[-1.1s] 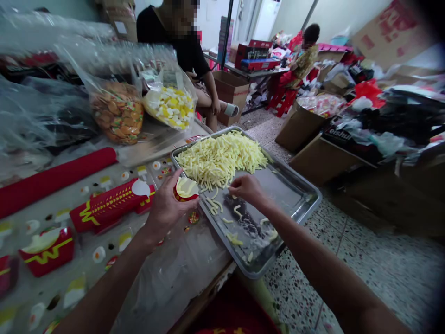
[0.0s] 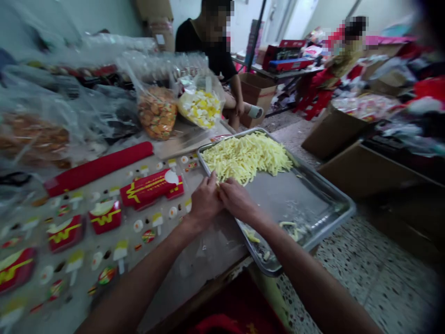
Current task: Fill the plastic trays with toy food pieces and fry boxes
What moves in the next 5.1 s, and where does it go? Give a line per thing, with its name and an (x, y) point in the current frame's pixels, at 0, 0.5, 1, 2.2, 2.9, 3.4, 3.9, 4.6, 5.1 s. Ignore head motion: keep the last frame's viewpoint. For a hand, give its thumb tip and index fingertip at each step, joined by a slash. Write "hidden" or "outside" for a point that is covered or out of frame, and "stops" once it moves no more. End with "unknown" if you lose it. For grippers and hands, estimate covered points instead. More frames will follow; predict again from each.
red fry box with yellow W: (218, 189) (186, 199) (196, 180) (201, 177) stops
red fry box with yellow W: hidden hidden hidden (169, 180) (206, 180) (226, 175) (225, 175) (231, 180) (229, 187)
left hand: (225, 195)/(218, 172) (201, 210)/(181, 179) (195, 192)/(189, 176) (173, 191)/(169, 170) (213, 189)/(204, 161) (235, 186)/(226, 158) (233, 185)/(226, 159) (240, 193)/(232, 164) (238, 200)/(230, 171)
right hand: (222, 189)/(222, 197) (193, 209)/(186, 207) (199, 173)/(197, 175) (173, 177)/(176, 182) (247, 180)/(237, 171) (260, 201)/(252, 188) (295, 177)/(290, 171) (274, 201)/(262, 203) (269, 201)/(266, 199)

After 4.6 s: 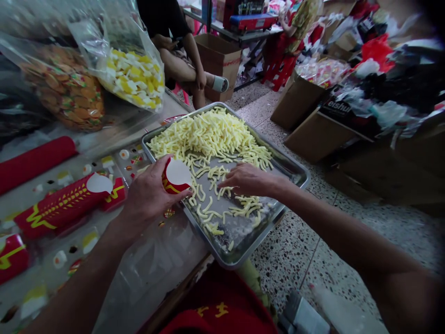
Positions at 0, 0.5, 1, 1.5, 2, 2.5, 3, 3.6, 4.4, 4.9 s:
red fry box with yellow W: (177, 176) (177, 184) (186, 186) (203, 157) (171, 165) (160, 184) (187, 182) (174, 177) (164, 166) (177, 171)
left hand: (191, 190)/(175, 156) (190, 198)/(175, 164) (193, 200)/(182, 168) (210, 166)/(203, 142) (186, 178)/(167, 146) (172, 200)/(156, 164) (194, 193)/(179, 167) (188, 189)/(168, 160) (184, 175)/(162, 148) (192, 184)/(174, 152)
right hand: (234, 188)/(221, 193) (229, 190)/(226, 187) (218, 176)/(221, 174) (208, 161)/(202, 166) (207, 185)/(187, 183) (199, 194)/(198, 195) (187, 181)/(189, 180) (200, 184)/(198, 184) (227, 161)/(229, 159) (227, 177)/(229, 175)

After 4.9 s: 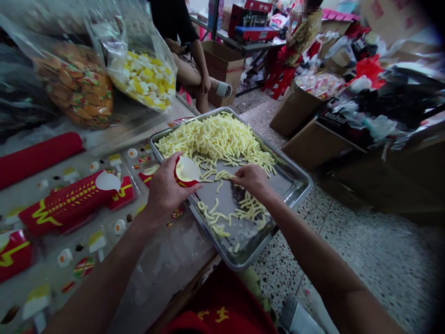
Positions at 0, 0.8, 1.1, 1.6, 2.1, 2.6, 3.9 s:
red fry box with yellow W: (186, 173) (213, 178) (197, 167) (171, 210) (125, 277) outside (191, 239)
left hand: (202, 186)/(187, 154) (220, 187)/(213, 162) (208, 179)/(200, 154) (193, 226)/(170, 185) (157, 275)/(100, 258) outside (110, 199)/(99, 177)
right hand: (232, 180)/(235, 179) (217, 177)/(213, 181) (203, 174)/(196, 173) (219, 209)/(215, 213) (121, 299)/(124, 296) outside (92, 186)/(104, 189)

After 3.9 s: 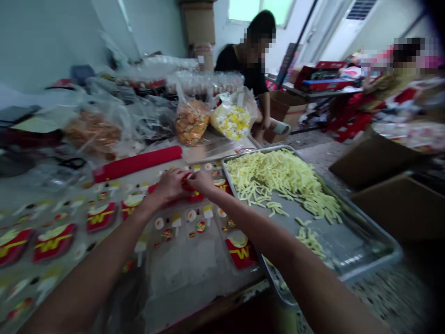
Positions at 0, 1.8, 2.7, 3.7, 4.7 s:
red fry box with yellow W: (188, 182) (288, 196) (276, 201) (273, 205) (256, 224)
left hand: (192, 192)/(190, 175) (294, 211)/(290, 184) (283, 215)/(279, 186) (275, 217)/(274, 193) (266, 235)/(256, 207)
right hand: (187, 179)/(190, 184) (295, 198)/(290, 198) unknown

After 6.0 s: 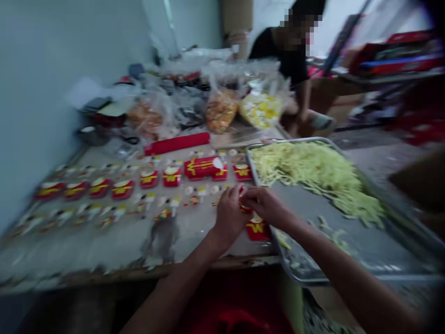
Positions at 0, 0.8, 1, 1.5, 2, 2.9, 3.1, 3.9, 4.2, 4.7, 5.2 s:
red fry box with yellow W: (244, 199) (217, 207) (227, 223) stops
red fry box with yellow W: hidden hidden hidden hidden (210, 161) (274, 183) (271, 177) (280, 189) (283, 192) (306, 181) (307, 177)
left hand: (246, 210)/(242, 187) (200, 227)/(194, 200) (223, 250)/(222, 206) (226, 240)/(224, 202) (216, 170)/(214, 157) (277, 193)/(280, 162) (271, 186)/(273, 155) (280, 198)/(285, 169) (281, 201)/(290, 174) (305, 191)/(314, 171) (306, 191)/(312, 160)
right hand: (244, 203)/(242, 210) (221, 208)/(225, 206) (231, 213)/(230, 216) (229, 199)/(227, 198) unknown

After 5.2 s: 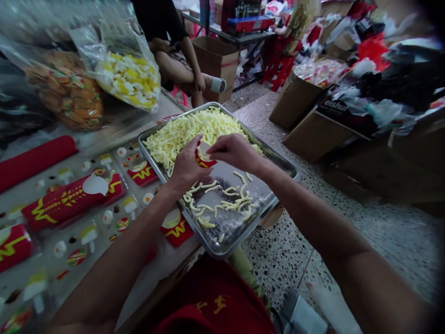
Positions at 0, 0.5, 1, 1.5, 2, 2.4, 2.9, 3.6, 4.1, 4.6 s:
red fry box with yellow W: (204, 155) (169, 164) (166, 176) (189, 168) (184, 158) (181, 154) (189, 164) (199, 183) (199, 185) (172, 194)
left hand: (209, 168)/(201, 136) (177, 173)/(161, 141) (174, 187)/(161, 155) (194, 175)/(186, 146) (199, 167)/(181, 139) (196, 167)/(177, 132) (199, 175)/(185, 141) (204, 194)/(200, 164) (206, 195)/(201, 164) (183, 195)/(168, 166)
right hand: (213, 153)/(211, 153) (208, 188)/(206, 188) (205, 182)/(204, 180) (189, 166)/(184, 170) (247, 180)/(247, 181) (238, 189)/(241, 190) (242, 177)/(241, 175) (228, 190)/(227, 189) (223, 186)/(225, 184) (161, 197)/(154, 191)

